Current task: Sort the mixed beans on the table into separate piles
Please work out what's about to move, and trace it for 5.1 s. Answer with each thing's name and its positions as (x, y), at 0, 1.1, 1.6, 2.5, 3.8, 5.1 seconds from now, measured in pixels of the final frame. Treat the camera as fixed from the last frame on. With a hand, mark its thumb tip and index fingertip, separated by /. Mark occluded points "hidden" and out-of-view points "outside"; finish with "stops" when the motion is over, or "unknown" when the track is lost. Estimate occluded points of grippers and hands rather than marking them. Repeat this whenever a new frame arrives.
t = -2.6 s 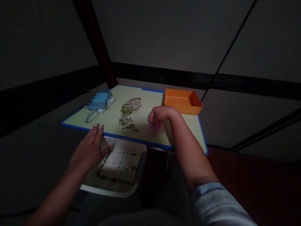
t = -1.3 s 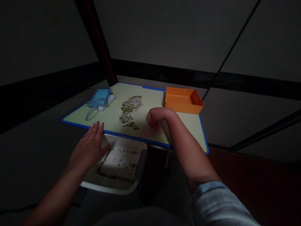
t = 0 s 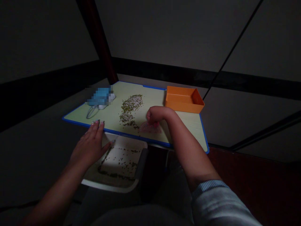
clear pink plastic protractor: (150, 128) (145, 131) (135, 123) (101, 98) (150, 125) (153, 125)
right hand: (149, 126)/(151, 126) (143, 132)/(148, 133) (136, 120)/(140, 123) (96, 93)/(99, 98) (146, 120)/(151, 123) (151, 120)/(156, 122)

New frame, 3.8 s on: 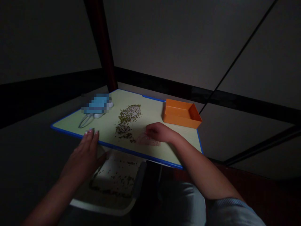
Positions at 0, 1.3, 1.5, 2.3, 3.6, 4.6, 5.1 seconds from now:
clear pink plastic protractor: (148, 139) (151, 138) (153, 135) (151, 132) (137, 131) (143, 133) (154, 141)
right hand: (145, 134)/(150, 138) (150, 133)/(154, 135) (153, 129)/(157, 132) (150, 124)/(153, 130) (138, 126)/(143, 128) (143, 128)/(146, 132) (151, 135)/(155, 138)

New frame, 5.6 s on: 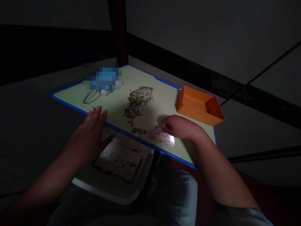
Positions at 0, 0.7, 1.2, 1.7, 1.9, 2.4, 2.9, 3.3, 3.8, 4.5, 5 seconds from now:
clear pink plastic protractor: (162, 137) (159, 140) (158, 140) (157, 139) (156, 138) (152, 138) (145, 135) (146, 134) (150, 133) (157, 129) (161, 132)
right hand: (160, 129)/(163, 132) (158, 132)/(162, 135) (157, 132)/(160, 135) (157, 129)/(160, 133) (156, 129)/(160, 132) (151, 131)/(155, 135) (146, 128)/(150, 132) (146, 127)/(152, 133) (150, 124)/(155, 130) (156, 120)/(163, 127) (160, 125)/(166, 129)

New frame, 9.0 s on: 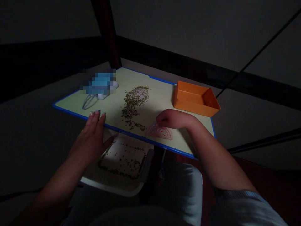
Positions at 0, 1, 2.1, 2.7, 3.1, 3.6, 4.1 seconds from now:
clear pink plastic protractor: (159, 131) (157, 130) (158, 136) (157, 137) stops
right hand: (159, 124)/(164, 128) (156, 122)/(162, 127) (160, 128)/(162, 133) stops

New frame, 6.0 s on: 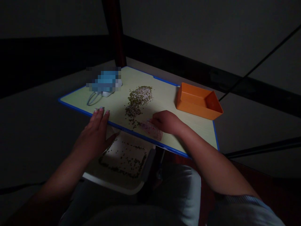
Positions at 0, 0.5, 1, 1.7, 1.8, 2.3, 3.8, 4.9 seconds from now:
right hand: (150, 120)/(155, 126) (148, 120)/(154, 126) (146, 121)/(154, 127) stops

